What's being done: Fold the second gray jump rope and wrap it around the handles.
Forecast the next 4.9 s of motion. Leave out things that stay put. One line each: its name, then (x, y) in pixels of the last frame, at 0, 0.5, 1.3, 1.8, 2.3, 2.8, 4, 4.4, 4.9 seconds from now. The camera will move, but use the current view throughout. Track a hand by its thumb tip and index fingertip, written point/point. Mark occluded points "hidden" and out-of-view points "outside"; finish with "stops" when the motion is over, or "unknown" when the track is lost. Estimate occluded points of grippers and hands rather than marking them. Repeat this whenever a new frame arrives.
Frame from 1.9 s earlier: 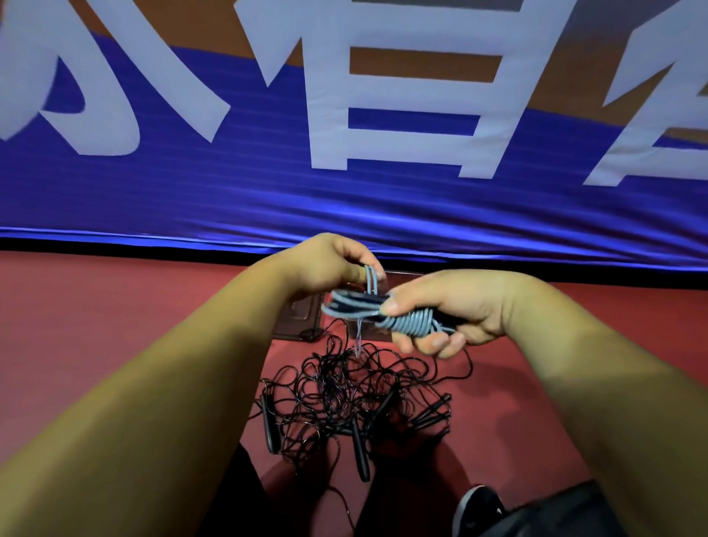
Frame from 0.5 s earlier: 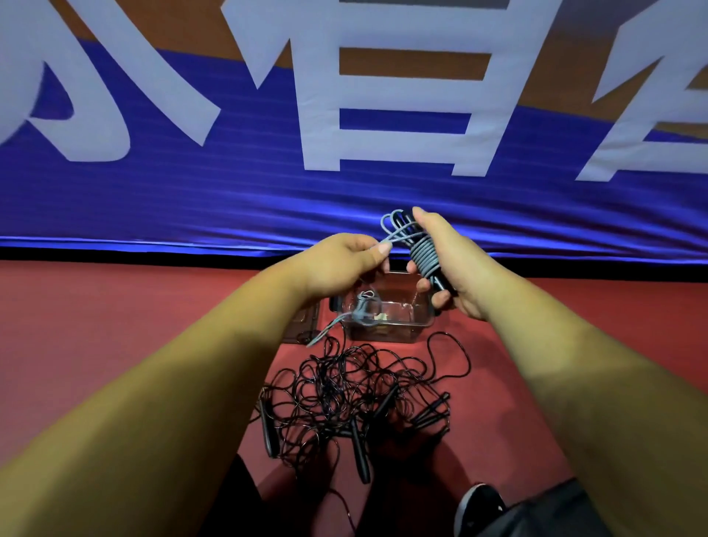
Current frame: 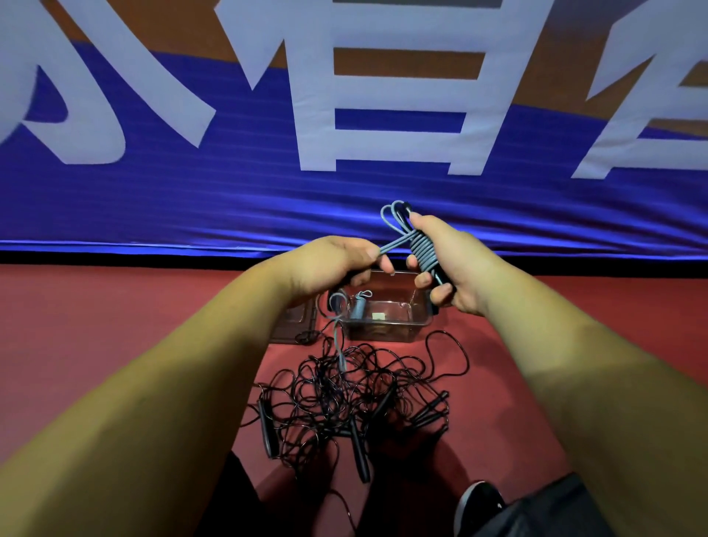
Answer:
gray jump rope with black handles: (423, 250) (401, 275) (412, 269) (414, 265) (427, 251) (423, 247) (417, 266) (400, 302) (414, 309)
left hand: (374, 249)/(387, 270) (365, 286)/(368, 301) (359, 286)/(366, 281) (378, 283)/(358, 283) (376, 237)/(382, 259) (367, 272)/(375, 275) (375, 282)/(387, 297) (354, 295)/(364, 299) (371, 287)/(395, 276)
right hand: (410, 215)/(410, 244) (374, 252)/(376, 280) (396, 260)/(409, 286) (400, 232)/(402, 254) (417, 212)/(419, 239) (407, 218)/(409, 239) (396, 239)/(399, 260) (369, 285)/(379, 315) (388, 290)/(396, 309)

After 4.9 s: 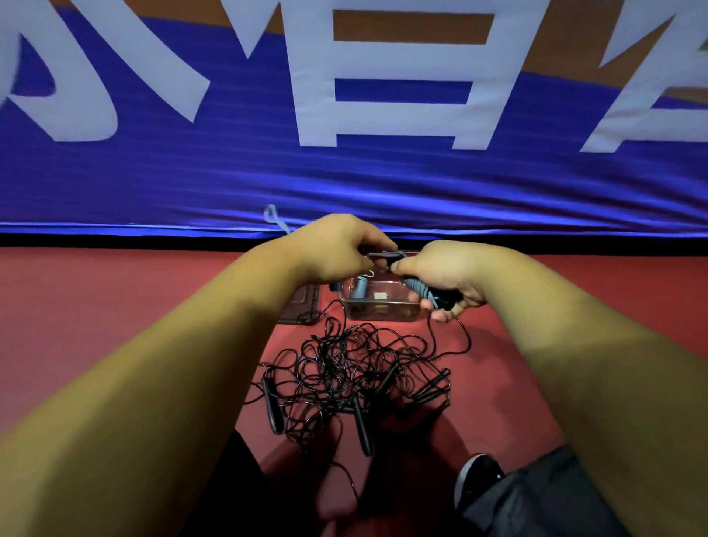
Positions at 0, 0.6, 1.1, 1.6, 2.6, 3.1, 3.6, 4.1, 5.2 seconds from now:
gray jump rope with black handles: (418, 286) (410, 253) (416, 239) (425, 238) (419, 280) (414, 239) (409, 240) (388, 286) (405, 278)
left hand: (374, 263)/(399, 252) (360, 260)/(357, 270) (374, 196)/(377, 225) (362, 254)/(373, 255) (373, 262)/(371, 261) (370, 181)/(381, 226) (366, 245)/(376, 256) (342, 271)/(354, 273) (422, 320)/(402, 227)
right hand: (391, 267)/(400, 286) (386, 225)/(389, 250) (401, 210)/(395, 236) (404, 199)/(408, 232) (386, 256)/(396, 265) (402, 185)/(390, 229) (389, 203)/(389, 237) (351, 257)/(359, 294) (372, 239)/(365, 253)

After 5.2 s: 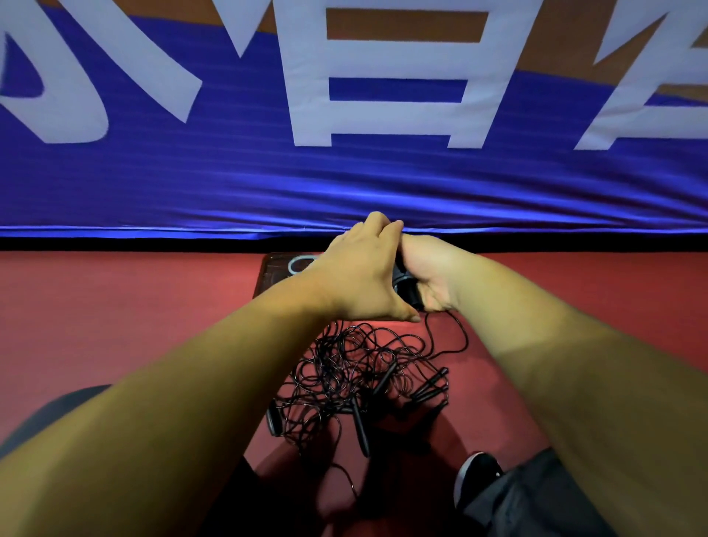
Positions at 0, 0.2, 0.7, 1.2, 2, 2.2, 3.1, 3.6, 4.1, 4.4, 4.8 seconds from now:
gray jump rope with black handles: (403, 279) (403, 277) (404, 277) (399, 259) (406, 268) (414, 282) (416, 274) (408, 264) (408, 261) (407, 257) (402, 256)
left hand: (420, 321)/(399, 227) (417, 318)/(400, 221) (415, 309)/(399, 221) (413, 309)/(390, 242) (433, 319)/(406, 275) (384, 285)/(385, 287) (362, 233)/(360, 261) (362, 256)/(361, 249) (370, 213)/(352, 242) (355, 254)/(352, 256) (365, 253)/(356, 280)
right hand: (368, 240)/(361, 254) (366, 241)/(358, 254) (375, 245)/(370, 256) (382, 228)/(373, 242) (388, 235)/(381, 253) (395, 251)/(393, 263) (385, 256)/(380, 247) (388, 219)/(384, 255) (385, 217)/(386, 247) (381, 220)/(383, 251) (365, 222)/(376, 239)

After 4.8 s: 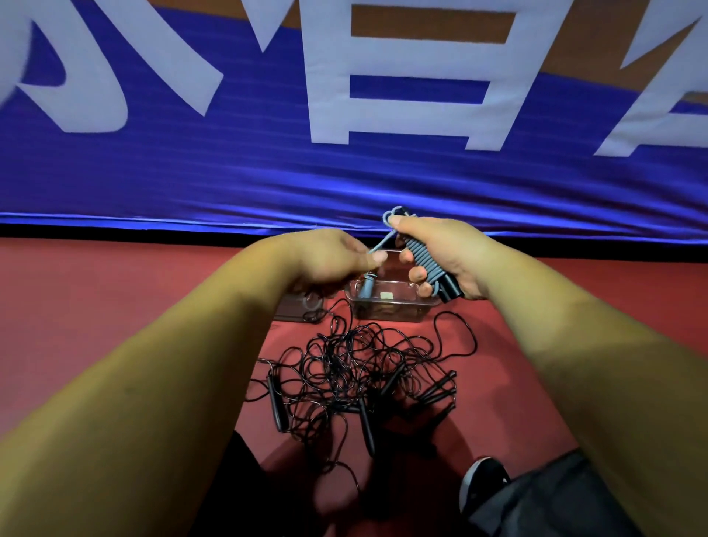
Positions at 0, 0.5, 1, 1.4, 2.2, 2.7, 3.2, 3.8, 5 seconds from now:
gray jump rope with black handles: (423, 257) (425, 255) (429, 251) (430, 249) (444, 254) (440, 245) (420, 258) (428, 258) (429, 288)
left hand: (386, 252)/(374, 279) (378, 261)/(381, 262) (384, 209)/(362, 229) (380, 196)/(365, 228) (360, 191)/(332, 228) (345, 163)/(323, 196) (348, 256)/(345, 282) (386, 266)/(393, 271) (404, 234)/(389, 246)
right hand: (386, 221)/(395, 238) (390, 217)/(396, 243) (397, 208)/(400, 238) (398, 204)/(402, 233) (418, 216)/(424, 243) (417, 206)/(417, 234) (388, 221)/(394, 236) (393, 218)/(400, 243) (388, 266)/(398, 270)

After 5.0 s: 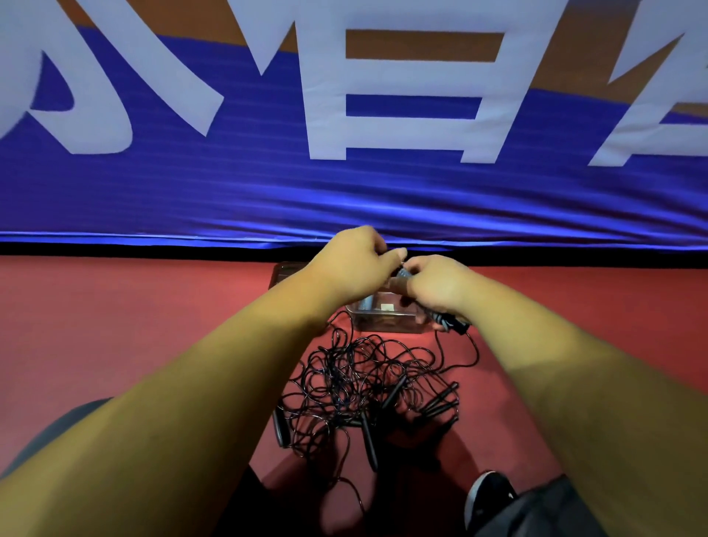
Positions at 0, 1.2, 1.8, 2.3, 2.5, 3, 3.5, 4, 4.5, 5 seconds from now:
gray jump rope with black handles: (426, 301) (428, 324) (412, 292) (408, 278) (405, 282) (407, 285) (406, 283) (398, 283) (401, 287) (405, 284)
left hand: (400, 248)/(385, 261) (398, 282)/(388, 287) (372, 272)/(375, 268) (369, 262)/(371, 257) (362, 253)/(368, 252) (368, 265)/(381, 257) (382, 256)/(386, 242) (366, 250)/(371, 229) (375, 236)/(377, 233) (375, 247)/(382, 239)
right hand: (385, 280)/(396, 284) (370, 315)/(387, 314) (383, 274)/(386, 273) (385, 235)/(381, 249) (378, 238)/(376, 253) (385, 240)/(383, 246) (389, 240)/(386, 249) (383, 236)/(380, 252) (385, 238)/(378, 254) (388, 250)/(377, 251)

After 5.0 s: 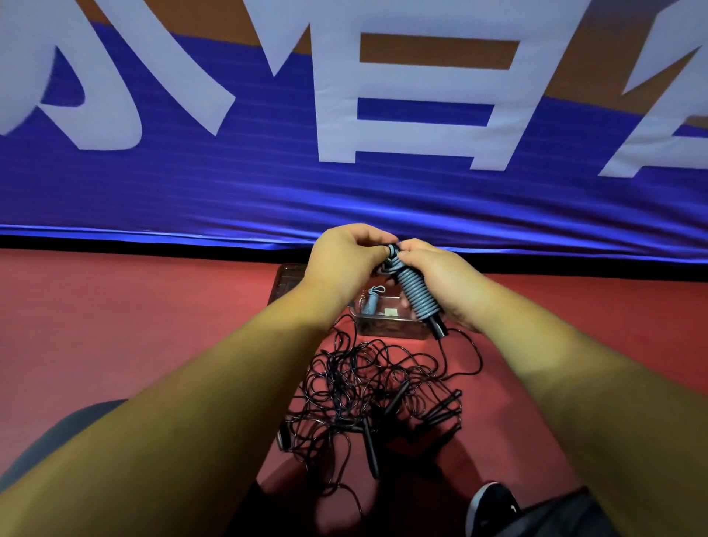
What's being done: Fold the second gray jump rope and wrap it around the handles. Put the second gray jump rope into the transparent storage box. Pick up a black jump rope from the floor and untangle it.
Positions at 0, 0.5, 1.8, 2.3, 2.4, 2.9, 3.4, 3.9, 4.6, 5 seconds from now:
gray jump rope with black handles: (415, 291) (416, 295) (398, 306) (398, 301) (395, 303) (387, 310) (392, 307) stops
black jump rope: (283, 435) (283, 435) (283, 435) (283, 435) (283, 435) (283, 435) (283, 435) (283, 435) (283, 435) (284, 356)
left hand: (385, 253)/(393, 245) (385, 237)/(394, 234) (398, 330)/(393, 310) (391, 308)/(391, 300) (385, 309)/(388, 301) (368, 302)/(374, 299) (351, 366)/(351, 363) (352, 377)/(355, 380) (282, 401)/(274, 384) (290, 388)/(279, 383)
right hand: (398, 256)/(387, 257) (374, 267)/(378, 262) (387, 302)/(391, 302) (399, 297)/(398, 296) (395, 299)/(396, 298) (399, 294)/(391, 292) (372, 363)/(368, 368) (392, 369)/(386, 364) (331, 374)/(322, 368) (315, 393)/(305, 380)

